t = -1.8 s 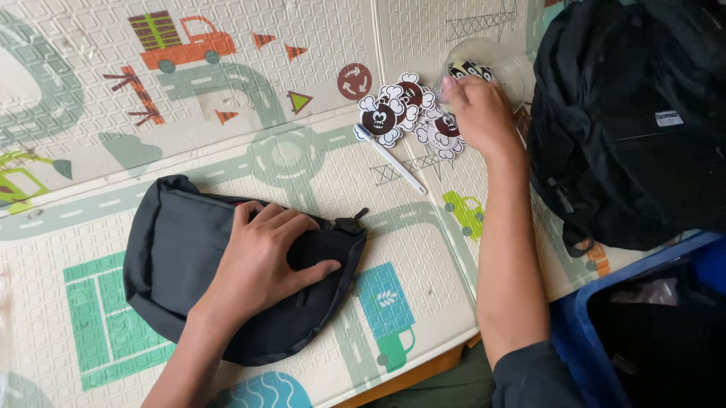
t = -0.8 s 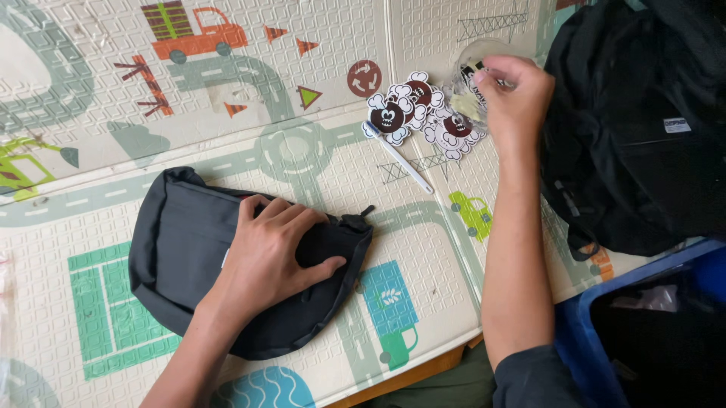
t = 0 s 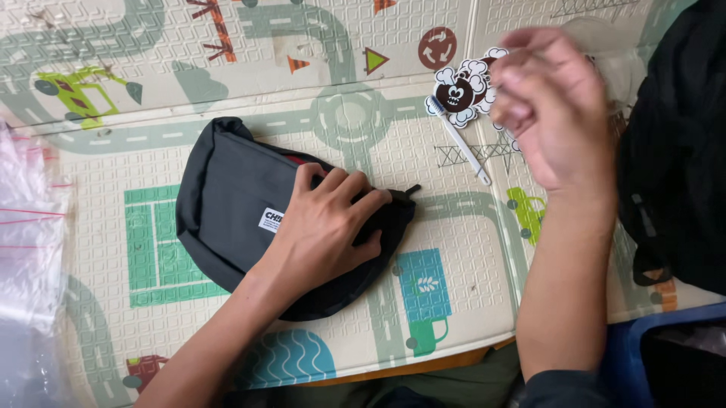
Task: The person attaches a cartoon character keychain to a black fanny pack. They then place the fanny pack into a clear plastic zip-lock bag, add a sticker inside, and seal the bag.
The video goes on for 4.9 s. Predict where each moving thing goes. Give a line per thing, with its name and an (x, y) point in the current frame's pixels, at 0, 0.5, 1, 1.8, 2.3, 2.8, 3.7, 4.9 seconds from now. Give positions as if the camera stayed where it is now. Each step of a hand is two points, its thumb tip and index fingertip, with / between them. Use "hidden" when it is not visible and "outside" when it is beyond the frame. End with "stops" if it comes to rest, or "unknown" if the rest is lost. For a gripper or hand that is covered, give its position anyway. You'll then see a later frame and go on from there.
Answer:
black fanny pack: (286, 221) (265, 225) (271, 224) (262, 229) (261, 226) (262, 226) (268, 224) (255, 225)
small metal fastener: hidden hidden hidden (383, 171) (377, 172) (375, 182) (359, 175) hidden
left hand: (375, 232)/(384, 198) (358, 198)/(350, 205) (365, 201)/(358, 196) (372, 192)/(362, 212) (371, 201)/(366, 199) (365, 200)/(360, 196) (358, 200)/(356, 174) (354, 176)/(348, 164)
right hand: (505, 79)/(505, 48) (381, 194)/(376, 181) (388, 191)/(377, 179) (384, 169)/(386, 177) (382, 174)/(375, 160) (377, 184)/(374, 177) (376, 167)/(369, 168) (377, 181)/(357, 170)

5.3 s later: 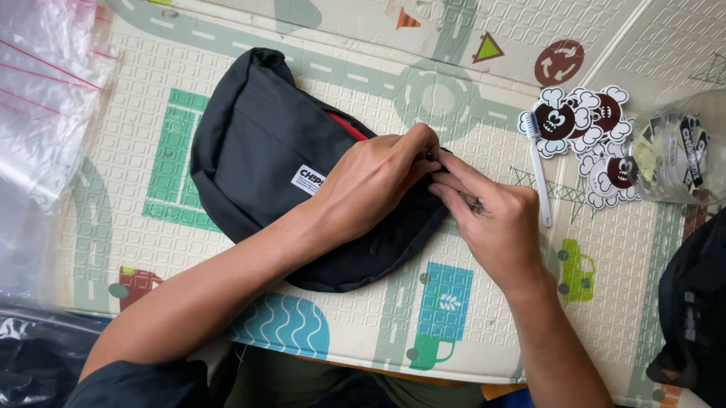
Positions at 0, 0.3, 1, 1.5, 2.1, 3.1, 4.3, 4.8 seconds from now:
cartoon skull keychain tag: (555, 120) (555, 120) (555, 120) (555, 120) (555, 120) (565, 117) (483, 197) (465, 201)
small metal fastener: hidden hidden hidden (451, 175) (485, 178) (471, 174) (465, 160) (455, 152)
left hand: (431, 164)/(429, 153) (431, 164)/(430, 155) (431, 172)/(429, 154) (420, 170)/(432, 131) (464, 176)/(474, 155) (458, 175)/(459, 171) (453, 166)/(460, 158) (455, 189)/(462, 181)
right hand: (445, 180)/(438, 152) (446, 188)/(443, 145) (442, 183)/(444, 147) (460, 174)/(460, 150) (458, 174)/(456, 170) (543, 135)/(614, 111) (485, 183)/(478, 168) (471, 182)/(463, 170)

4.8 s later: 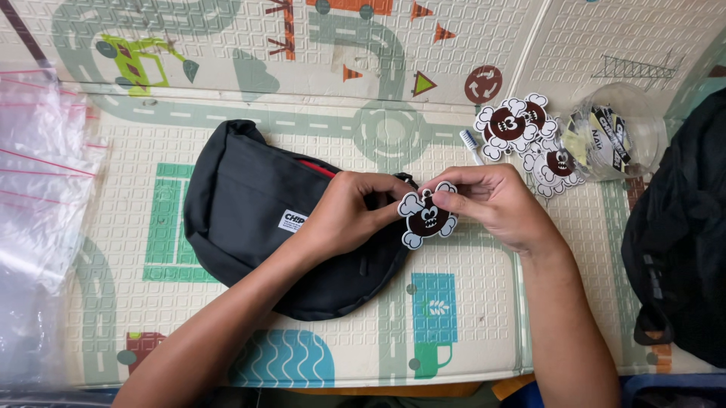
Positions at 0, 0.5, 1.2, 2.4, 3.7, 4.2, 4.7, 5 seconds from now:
cartoon skull keychain tag: (428, 215) (441, 159) (448, 185) (436, 201) (427, 194) (422, 207) (425, 223) (421, 220)
left hand: (417, 206)/(421, 198) (403, 184)/(406, 180) (404, 186)/(406, 182) (407, 192)/(413, 179) (406, 194)/(410, 186) (415, 195)/(420, 180) (413, 193)/(414, 182) (417, 199)/(419, 191)
right hand: (428, 198)/(420, 189) (442, 179)/(453, 145) (448, 169)/(436, 144) (431, 185)/(417, 158) (416, 188)/(418, 175) (418, 183)/(423, 180) (419, 175)/(423, 174) (412, 184)/(416, 181)

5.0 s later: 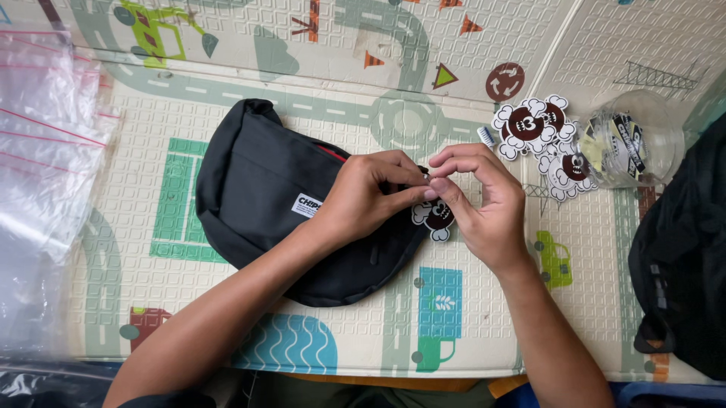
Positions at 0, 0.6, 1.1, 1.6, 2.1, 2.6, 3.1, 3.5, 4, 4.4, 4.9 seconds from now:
cartoon skull keychain tag: (438, 213) (437, 213) (433, 214) (429, 222) (409, 217) (423, 203) (420, 206) (417, 207) (417, 212) (416, 211) (423, 206)
small metal fastener: (429, 180) (429, 186) (436, 181) (436, 176) (413, 182) (424, 171) hidden hidden hidden hidden (441, 170)
left hand: (433, 192)/(436, 184) (428, 191)/(425, 194) (426, 179)/(426, 192) (423, 191)/(419, 192) (407, 175)/(410, 178) (407, 185)/(420, 177) (408, 182)/(416, 176) (406, 184)/(411, 180) (404, 181)/(402, 182) (407, 176)/(410, 175) (408, 186)/(413, 172)
right hand: (433, 175)/(436, 172) (436, 187)/(427, 183) (443, 178)/(444, 173) (433, 175)/(435, 173) (422, 187)/(429, 188) (425, 176)/(425, 174) (425, 180)/(421, 180) (423, 183)/(420, 183) (414, 180)/(421, 180) (412, 179)/(419, 178) (445, 165)/(450, 168)

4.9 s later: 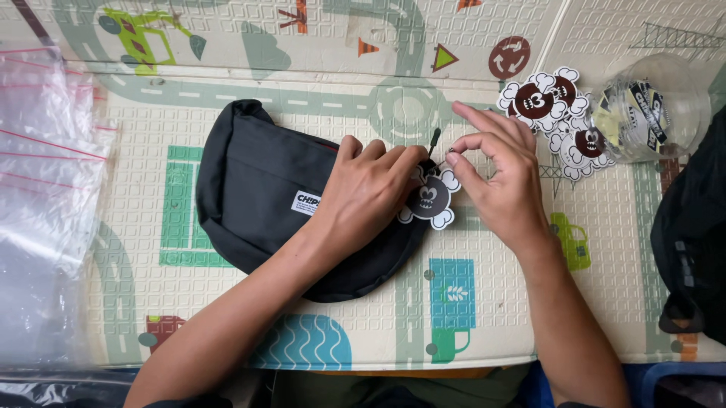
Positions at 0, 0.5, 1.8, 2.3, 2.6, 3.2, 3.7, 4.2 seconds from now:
black fanny pack: (309, 205) (310, 205) (360, 189) (363, 188) (364, 189) (359, 183) (357, 196) (354, 189)
cartoon skull keychain tag: (428, 196) (431, 197) hidden hidden hidden (463, 140) hidden hidden
left hand: (411, 177)/(415, 162) (372, 178)/(367, 164) (329, 132)/(303, 130) (355, 141)/(346, 127) (355, 140)/(346, 125) (359, 142)/(360, 115) (407, 212)/(374, 131) (422, 231)/(403, 157)
right hand: (448, 152)/(453, 154) (446, 171)/(447, 140) (392, 138)/(400, 93) (391, 145)/(402, 116) (394, 126)/(413, 136) (355, 156)/(369, 114) (443, 121)/(450, 75) (401, 154)/(442, 104)

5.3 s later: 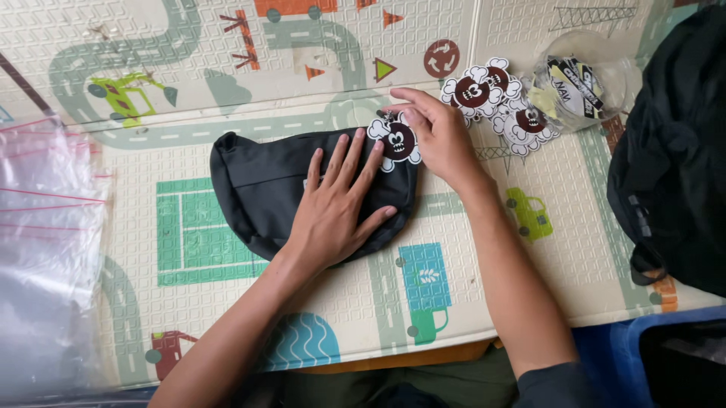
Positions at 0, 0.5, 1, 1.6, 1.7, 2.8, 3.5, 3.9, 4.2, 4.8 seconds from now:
clear zip-lock bag: (51, 289) (51, 289) (51, 289) (3, 288) (4, 288) (248, 148) (267, 141) (266, 141) (242, 134) (201, 131)
left hand: (397, 211)/(382, 144) (370, 199)/(353, 149) (40, 256)/outside (28, 283)/(40, 288) (12, 270)/(27, 274) (335, 188)/(310, 175) (324, 183)/(309, 176) (315, 172)/(313, 180) (141, 127)/(165, 135) (235, 131)/(208, 142)
right hand: (404, 109)/(388, 89) (373, 116)/(368, 92) (297, 230)/(273, 197) (299, 228)/(277, 195) (300, 227)/(278, 195) (347, 157)/(342, 137) (340, 164)/(339, 158) (330, 178)/(332, 180) (312, 184)/(322, 187) (302, 167)/(295, 150)

